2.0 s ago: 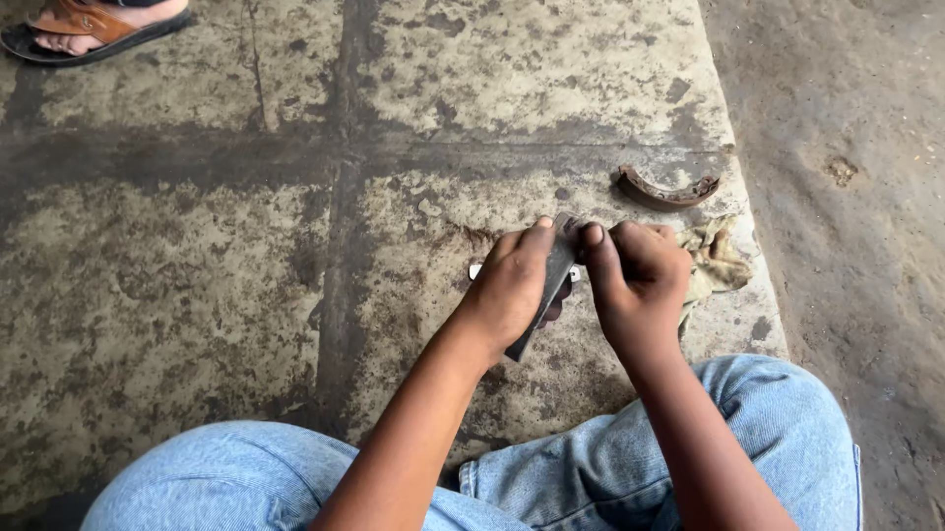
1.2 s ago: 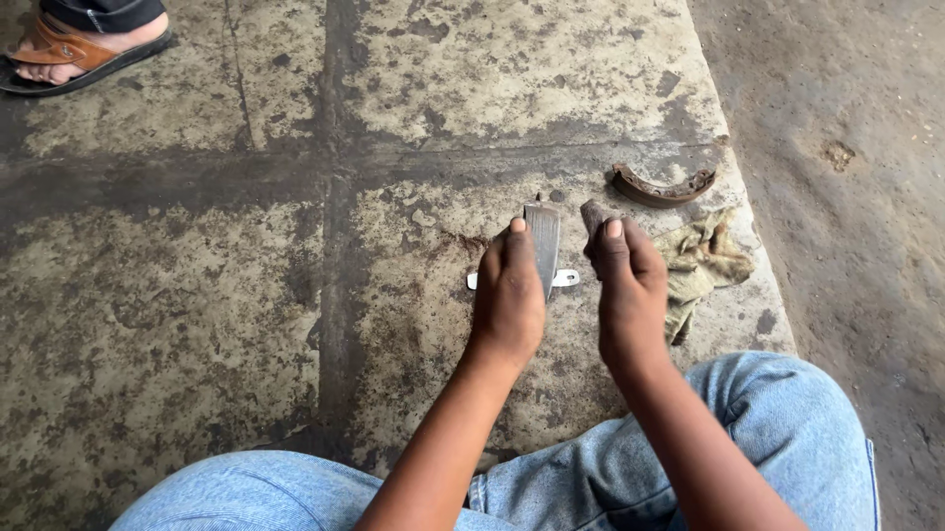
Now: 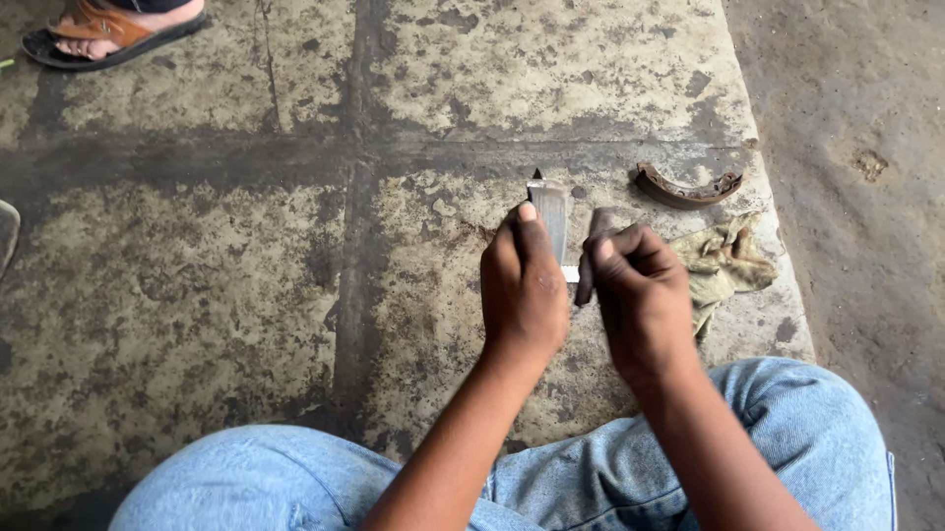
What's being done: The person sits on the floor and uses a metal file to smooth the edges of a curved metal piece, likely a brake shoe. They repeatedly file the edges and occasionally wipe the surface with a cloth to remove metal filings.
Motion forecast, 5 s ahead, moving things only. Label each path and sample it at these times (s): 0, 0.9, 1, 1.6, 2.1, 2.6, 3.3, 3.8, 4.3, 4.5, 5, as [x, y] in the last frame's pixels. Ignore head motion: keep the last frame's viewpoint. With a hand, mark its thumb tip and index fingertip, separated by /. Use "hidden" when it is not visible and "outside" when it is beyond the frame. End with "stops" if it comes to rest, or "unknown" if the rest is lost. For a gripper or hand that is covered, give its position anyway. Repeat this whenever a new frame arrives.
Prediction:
curved gray metal brake shoe: [551, 224] [528, 235] [523, 235] [519, 242] [519, 260] [644, 210] [613, 235] [609, 238] [576, 266] [565, 274] [595, 324]
folded piece of dark sandpaper: [596, 245] [637, 222] [610, 241] [583, 245] [619, 240] [720, 196] [696, 198] [695, 203] [647, 207] [632, 216] [620, 228]
left hand: [530, 202]/[556, 218] [494, 189]/[547, 198] [482, 186]/[537, 188] [473, 182]/[554, 188] [451, 178]/[550, 204] [484, 201]/[496, 198] [496, 180]/[423, 125] [486, 194]/[461, 124] [513, 187]/[549, 225] [515, 192]/[555, 215] [572, 270]/[573, 279]
right hand: [597, 247]/[601, 263] [638, 226]/[638, 236] [612, 237]/[608, 247] [589, 255]/[588, 261] [623, 253]/[620, 257] [733, 206]/[708, 214] [713, 207]/[695, 217] [709, 210]/[692, 222] [664, 217]/[649, 228] [656, 219]/[639, 224] [644, 228]/[636, 242]

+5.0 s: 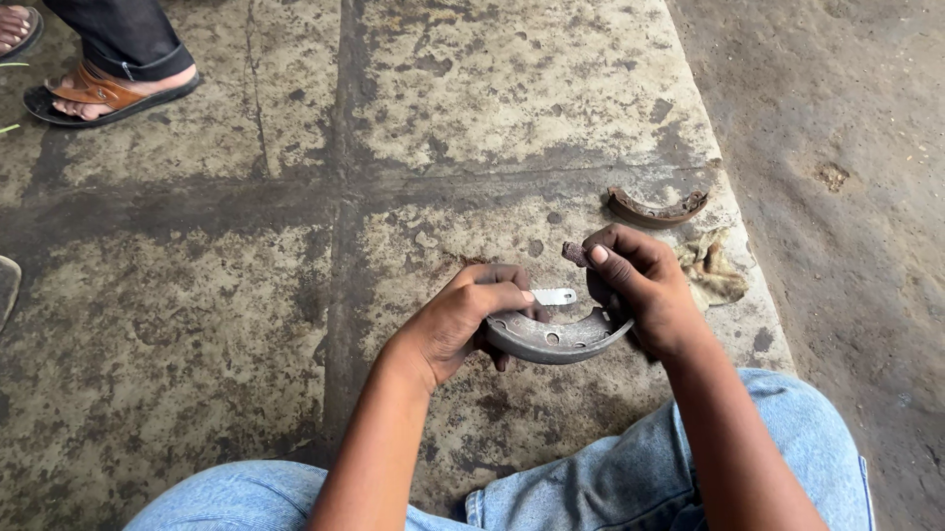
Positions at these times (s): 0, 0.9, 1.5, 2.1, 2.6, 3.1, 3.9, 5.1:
curved gray metal brake shoe: [558, 344] [599, 320] [618, 357] [544, 307] [511, 287] [513, 295] [515, 288] [534, 292]
folded piece of dark sandpaper: [576, 254] [649, 215] [664, 212] [641, 209] [561, 270] [556, 271] [561, 277] [604, 232]
left hand: [528, 294]/[532, 303] [542, 309]/[595, 299] [647, 407]/[664, 326] [585, 328]/[583, 272] [546, 301]/[539, 252] [547, 304]/[542, 273] [558, 307]/[553, 288] [571, 308]/[568, 276]
right hand: [596, 252]/[592, 265] [661, 218]/[642, 229] [683, 215]/[656, 235] [642, 218]/[634, 232] [566, 265]/[585, 289] [565, 268]/[578, 289] [578, 276]/[584, 293] [617, 239]/[615, 259]

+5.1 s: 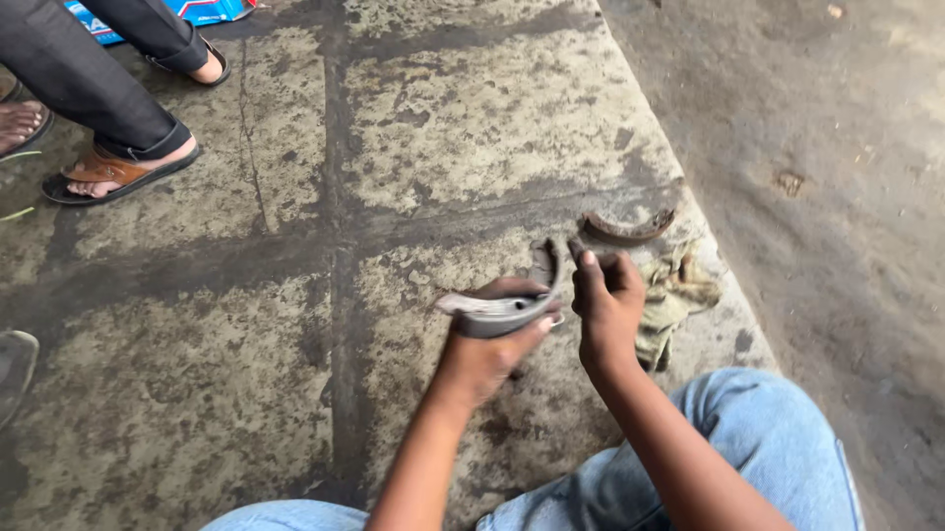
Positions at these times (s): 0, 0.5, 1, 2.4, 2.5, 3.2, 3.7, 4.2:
curved gray metal brake shoe: [514, 313] [503, 315] [501, 299] [427, 301] [427, 302] [473, 312] [488, 320] [532, 299]
folded piece of dark sandpaper: [577, 252] [576, 241] [578, 241] [510, 275] [498, 285] [482, 303] [514, 301] [553, 269]
left hand: [548, 325]/[543, 296] [533, 335]/[537, 286] [520, 312]/[525, 275] [370, 261]/[420, 271] [362, 261]/[414, 272] [446, 270]/[484, 278] [498, 277]/[493, 292] [531, 295]/[529, 307]
right hand: [589, 257]/[590, 276] [590, 245]/[567, 239] [590, 246]/[574, 244] [518, 281]/[516, 287] [503, 297]/[505, 299] [486, 315]/[491, 301] [521, 306]/[499, 302] [557, 271]/[539, 272]

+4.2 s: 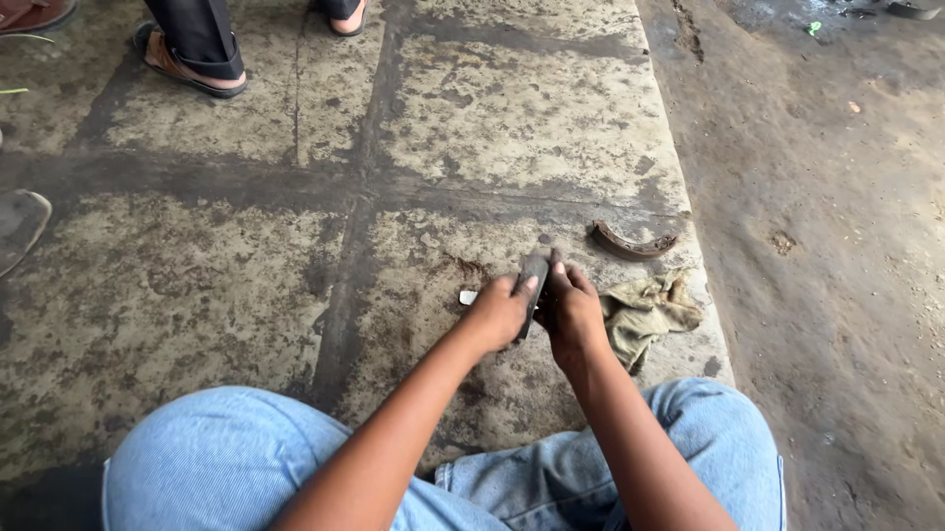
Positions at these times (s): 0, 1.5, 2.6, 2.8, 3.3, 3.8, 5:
curved gray metal brake shoe: [532, 285] [546, 265] [533, 265] stops
folded piece of dark sandpaper: [555, 261] [564, 255] [555, 239] [550, 247] [546, 247] [546, 241] [558, 246]
left hand: [532, 279]/[526, 293] [539, 256]/[556, 279] [519, 248]/[536, 267] [518, 247]/[538, 269] [517, 245]/[538, 264] [519, 244]/[540, 269] [517, 251]/[535, 277]
right hand: [558, 263]/[543, 262] [575, 260]/[560, 279] [558, 253]/[559, 286] [559, 253]/[554, 283] stops

